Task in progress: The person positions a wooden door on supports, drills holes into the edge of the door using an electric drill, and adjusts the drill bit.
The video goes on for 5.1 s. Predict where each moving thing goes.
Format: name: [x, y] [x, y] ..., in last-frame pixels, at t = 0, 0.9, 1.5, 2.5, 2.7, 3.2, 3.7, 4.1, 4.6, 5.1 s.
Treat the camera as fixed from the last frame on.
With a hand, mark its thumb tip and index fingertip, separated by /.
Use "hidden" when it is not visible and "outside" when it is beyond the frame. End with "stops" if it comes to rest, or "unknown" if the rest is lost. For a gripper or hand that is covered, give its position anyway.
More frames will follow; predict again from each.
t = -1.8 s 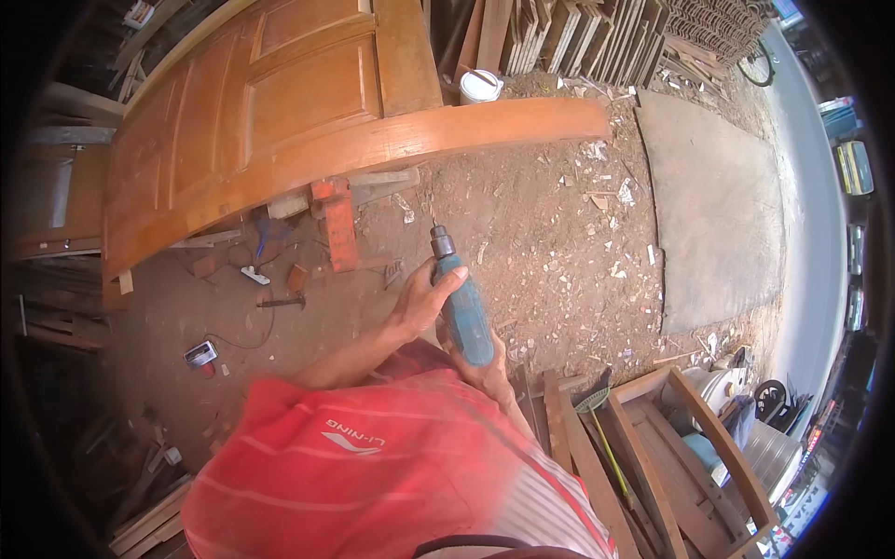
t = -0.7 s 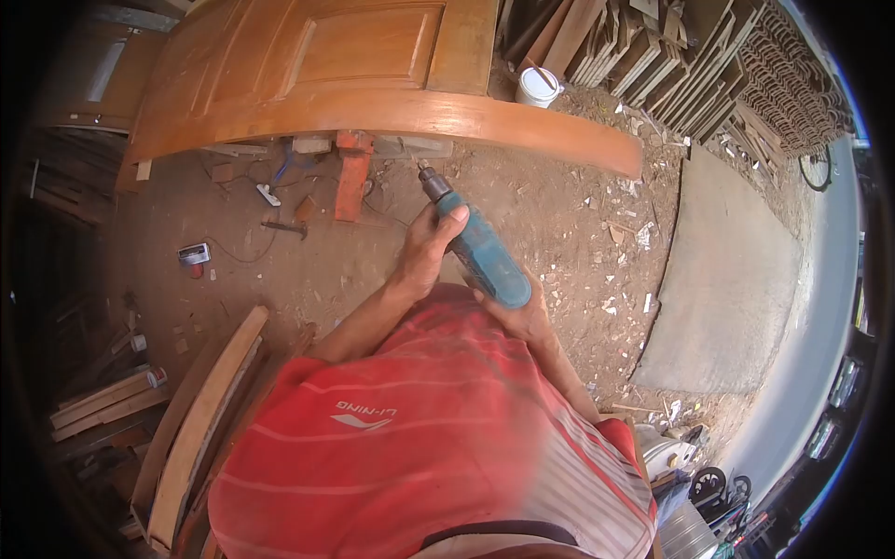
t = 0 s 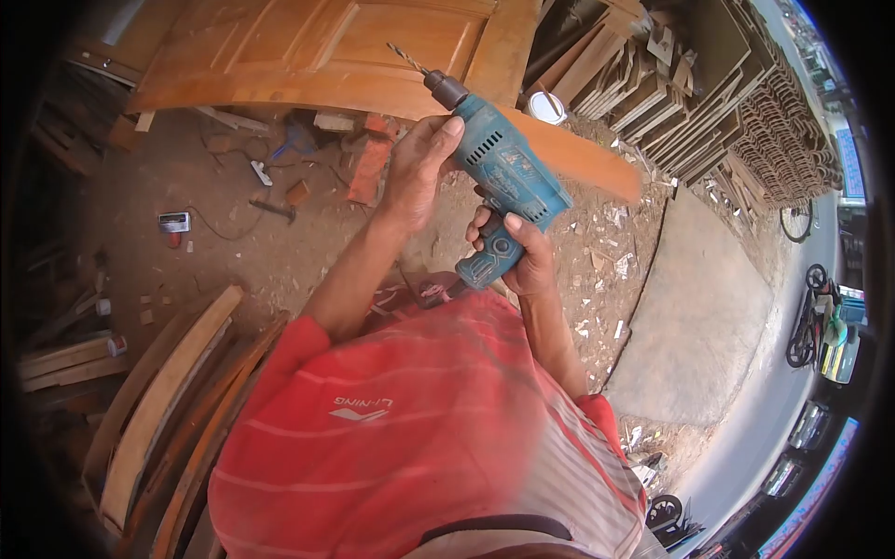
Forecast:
teal electric drill: [503, 175] [391, 157] [387, 154] [327, 143] [358, 132] [414, 82] [441, 70] [447, 68] [460, 62] [441, 50]
left hand: [449, 120]/[468, 121] [328, 94]/[382, 92] [324, 94]/[376, 96] [293, 61]/[310, 79] [341, 47]/[351, 66] [402, 3]/[410, 22] [427, 12]/[431, 26] [428, 8]/[433, 22] [438, 1]/[435, 16] outside/[422, 6]
right hand: [513, 219]/[484, 190] [399, 216]/[393, 175] [388, 220]/[392, 173] [316, 211]/[338, 179] [345, 193]/[360, 172] [397, 142]/[408, 128] [430, 107]/[430, 96] [442, 106]/[438, 96] [454, 101]/[447, 91] [437, 89]/[432, 82]

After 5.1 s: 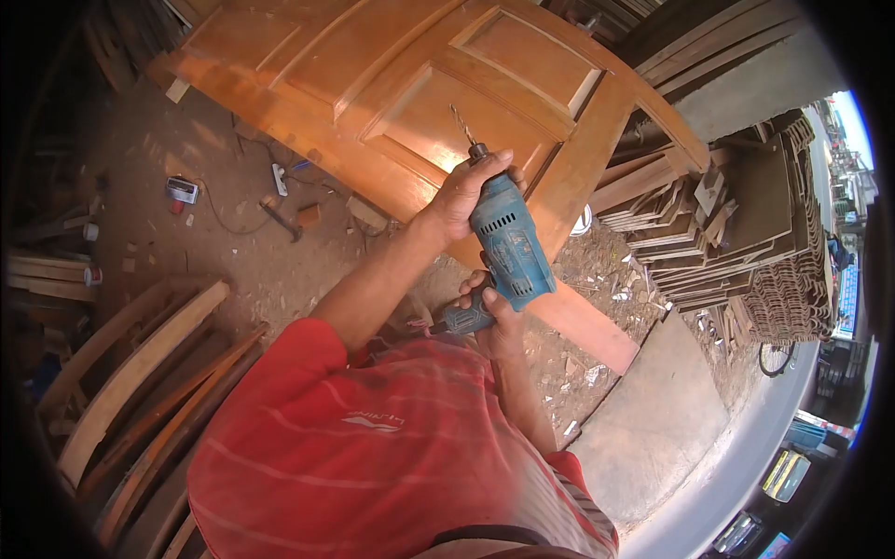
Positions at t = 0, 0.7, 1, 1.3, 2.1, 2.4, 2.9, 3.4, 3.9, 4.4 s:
teal electric drill: [508, 243] [495, 236] [496, 231] [494, 232] [491, 237] [487, 246] [483, 253] [489, 238] [486, 233] [492, 230]
left hand: [506, 155]/[508, 171] [450, 117]/[466, 119] [403, 122]/[436, 141] [444, 127]/[469, 148] [483, 153]/[488, 167] [485, 161]/[491, 177] [494, 166]/[493, 182] [504, 160]/[502, 176] [503, 154]/[501, 169] [474, 146]/[496, 164]
right hand: [487, 292]/[483, 258] [480, 287]/[477, 256] [481, 279]/[474, 254] [482, 278]/[477, 251] [486, 288]/[467, 252] [488, 302]/[460, 260] [465, 296]/[465, 270] [473, 274]/[467, 250] stops

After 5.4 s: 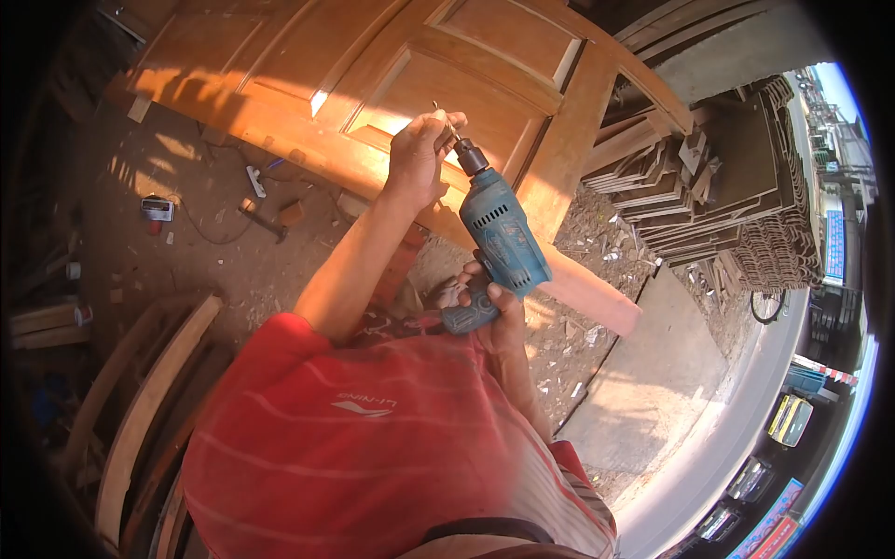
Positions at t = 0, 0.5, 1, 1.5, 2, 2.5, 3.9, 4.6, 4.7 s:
left hand: [438, 114]/[451, 119] [452, 129]/[486, 142] [476, 142]/[487, 162] [472, 146]/[488, 165] [475, 135]/[485, 158] [494, 146]/[496, 168] [499, 153]/[499, 171] [469, 135]/[487, 154] [439, 119]/[466, 126]
right hand: [495, 287]/[480, 250] [495, 284]/[479, 253] [485, 280]/[474, 253] [485, 285]/[470, 256] [482, 278]/[468, 251] stops

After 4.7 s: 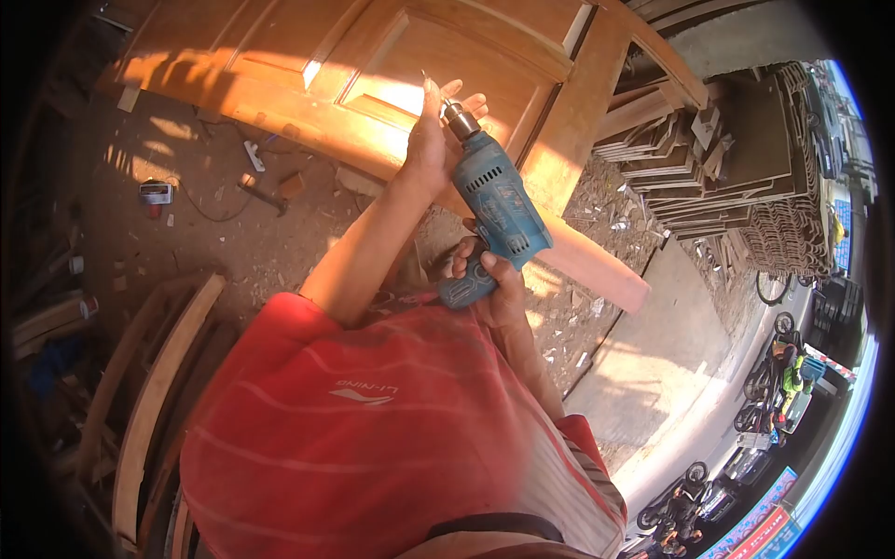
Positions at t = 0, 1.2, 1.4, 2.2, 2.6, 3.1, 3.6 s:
left hand: [439, 87]/[470, 94] [484, 125]/[490, 138] [484, 125]/[491, 138] [475, 116]/[484, 130] [479, 121]/[492, 135] [478, 116]/[483, 134] [484, 119]/[491, 134]
right hand: [488, 256]/[470, 220] [487, 252]/[467, 224] [485, 250]/[466, 221] [520, 252]/[465, 220] [517, 259]/[479, 221] [488, 261]/[469, 231] [483, 256]/[469, 233]

